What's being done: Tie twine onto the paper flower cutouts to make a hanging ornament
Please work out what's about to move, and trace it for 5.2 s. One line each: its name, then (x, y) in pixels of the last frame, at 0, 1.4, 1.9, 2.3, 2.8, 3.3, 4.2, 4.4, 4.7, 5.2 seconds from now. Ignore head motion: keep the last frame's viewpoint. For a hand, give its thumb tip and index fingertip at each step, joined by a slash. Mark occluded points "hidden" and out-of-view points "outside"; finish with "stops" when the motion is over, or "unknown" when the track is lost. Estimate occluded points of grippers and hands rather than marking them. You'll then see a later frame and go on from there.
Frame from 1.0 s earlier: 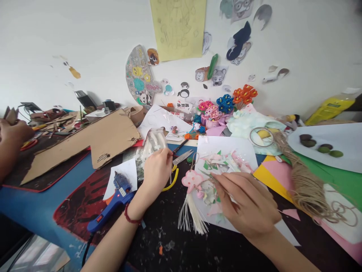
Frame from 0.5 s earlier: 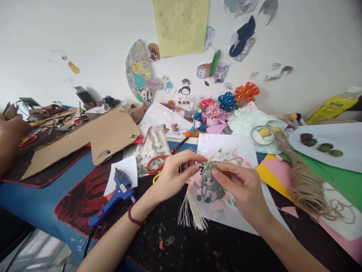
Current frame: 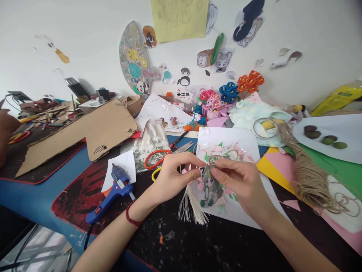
green paper character cutout: (211, 185) (209, 186) (208, 186) (210, 186) (208, 188) (213, 186) (211, 193) (214, 192) (213, 192) (220, 196)
short piece of twine: (228, 153) (220, 165) (220, 165) (221, 167) (220, 173) (222, 174) (219, 177) (219, 178) (221, 176) (217, 177)
left hand: (203, 171)/(206, 171) (200, 172)/(204, 172) (200, 171)/(204, 170) (197, 174)/(206, 174) (200, 175)/(207, 177) (207, 177)/(212, 180) (215, 185)/(216, 180) (214, 183)/(212, 180) (216, 186)/(215, 177) (208, 178)/(207, 177)
right hand: (211, 171)/(210, 176) (211, 171)/(206, 169) (210, 170)/(205, 167) (208, 172)/(207, 169) (209, 176)/(208, 174) (212, 179)/(213, 179) (214, 181)/(214, 187) (214, 181)/(218, 187) (214, 182)/(216, 186) (214, 178)/(221, 187)

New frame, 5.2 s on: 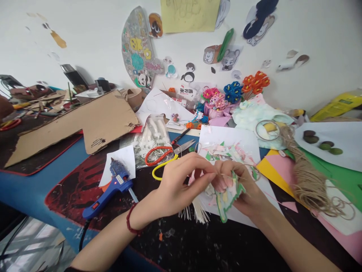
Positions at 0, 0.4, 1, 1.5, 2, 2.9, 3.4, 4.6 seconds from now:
green paper character cutout: (228, 196) (221, 197) (222, 198) (219, 199) (223, 197) (220, 195) (227, 191) (289, 91)
short piece of twine: (225, 177) (226, 179) (230, 181) (228, 181) (232, 172) (230, 171) (243, 173) (303, 10)
left hand: (216, 178)/(215, 176) (215, 179)/(220, 176) (217, 182)/(219, 180) (216, 180)/(212, 191) (221, 183)/(216, 176) (214, 177)/(217, 174) (227, 176)/(233, 168) unknown
right hand: (222, 178)/(228, 187) (223, 185)/(220, 189) (217, 185)/(222, 189) (217, 186)/(220, 189) (218, 185)/(220, 185) (220, 182)/(217, 181) (231, 174)/(224, 175) (280, 74)/(273, 81)

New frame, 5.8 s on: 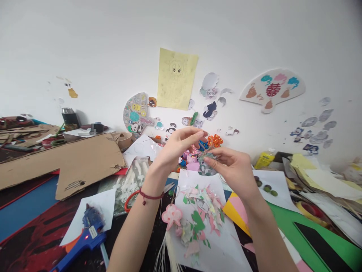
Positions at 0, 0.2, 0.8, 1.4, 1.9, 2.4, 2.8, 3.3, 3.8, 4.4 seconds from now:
green paper character cutout: (207, 163) (211, 162) (213, 166) (220, 169) (226, 167) (225, 162) (226, 164) (217, 159) (230, 155) (231, 157)
short piece of twine: (207, 144) (218, 134) (229, 142) (227, 140) (233, 142) (229, 131) (237, 133) (235, 129) (228, 122) (223, 127)
left hand: (207, 134)/(208, 137) (212, 149)/(211, 148) (210, 152)/(208, 156) (213, 150)/(212, 155) (228, 151)/(222, 154) (222, 152)/(223, 154) (229, 155)/(226, 155) (225, 149)/(219, 153) (227, 145)/(224, 146) (230, 147)/(229, 148)
right hand: (204, 158)/(207, 155) (209, 156)/(210, 153) (211, 160)/(214, 158) (215, 162)/(217, 161) (225, 161)/(225, 160) (225, 154)/(225, 153) (224, 156)/(226, 154) (221, 152)/(226, 144) (230, 148)/(226, 154) (232, 148)/(231, 154)

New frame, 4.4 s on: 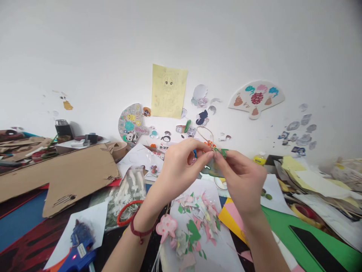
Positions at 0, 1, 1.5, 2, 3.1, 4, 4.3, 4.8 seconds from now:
green paper character cutout: (215, 163) (214, 162) (214, 167) (218, 167) (221, 173) (223, 176) (224, 176) (227, 175)
short piece of twine: (206, 136) (211, 133) (208, 140) (208, 138) (222, 150) stops
left hand: (213, 155)/(212, 155) (210, 152)/(212, 153) (214, 154)/(216, 156) (219, 157)/(222, 156) (220, 155)/(224, 154) (221, 157)/(220, 156) (220, 155)/(219, 156) (217, 153)/(217, 156)
right hand: (215, 155)/(215, 161) (216, 156)/(224, 142) (220, 159)/(216, 151) (223, 160)/(221, 153) (224, 157)/(226, 153) (224, 156)/(224, 158) (225, 156)/(225, 157) (223, 158)/(223, 155)

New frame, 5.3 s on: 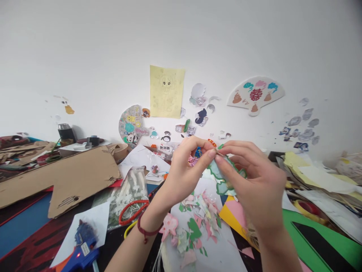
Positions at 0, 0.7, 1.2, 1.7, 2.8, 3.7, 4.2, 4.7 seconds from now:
green paper character cutout: (223, 174) (225, 179) (226, 179) (221, 172) (218, 168) (215, 168) (211, 169) (215, 180)
short piece of twine: (218, 153) (218, 153) (220, 152) (217, 151) (216, 149) (215, 151) (213, 153) (211, 156)
right hand: (219, 158)/(220, 156) (221, 158)/(221, 160) (225, 154)/(225, 154) (225, 160)/(225, 153) (221, 161)/(221, 152) (216, 157)/(216, 154) (215, 157)/(214, 158) (213, 160)/(212, 162)

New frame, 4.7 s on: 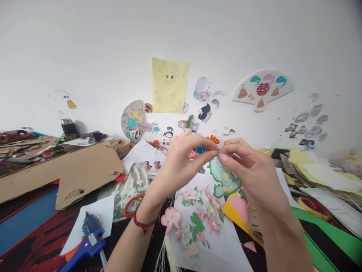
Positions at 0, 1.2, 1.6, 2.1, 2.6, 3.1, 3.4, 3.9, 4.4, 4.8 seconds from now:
green paper character cutout: (223, 175) (229, 177) (232, 179) (230, 175) (227, 171) (231, 169) (230, 169) (230, 169) (228, 169) (225, 157)
short piece of twine: (219, 151) (223, 154) (228, 154) (229, 151) (230, 143) (236, 141) (235, 140) (234, 137) stops
left hand: (218, 151)/(219, 154) (222, 155)/(219, 156) (223, 154)/(220, 157) (223, 153)/(221, 155) (224, 153)/(225, 151) (227, 151)/(225, 153) (228, 154)/(225, 154) (227, 154)/(227, 157) (221, 155)/(224, 159) (221, 150)/(222, 151)
right hand: (221, 155)/(220, 157) (225, 151)/(224, 159) (232, 149)/(233, 156) (234, 147)/(234, 153) (234, 149)/(235, 153) (241, 150)/(241, 149) (239, 151)/(237, 151) (240, 152)/(240, 151) (242, 153)/(240, 153) (236, 151)/(236, 149)

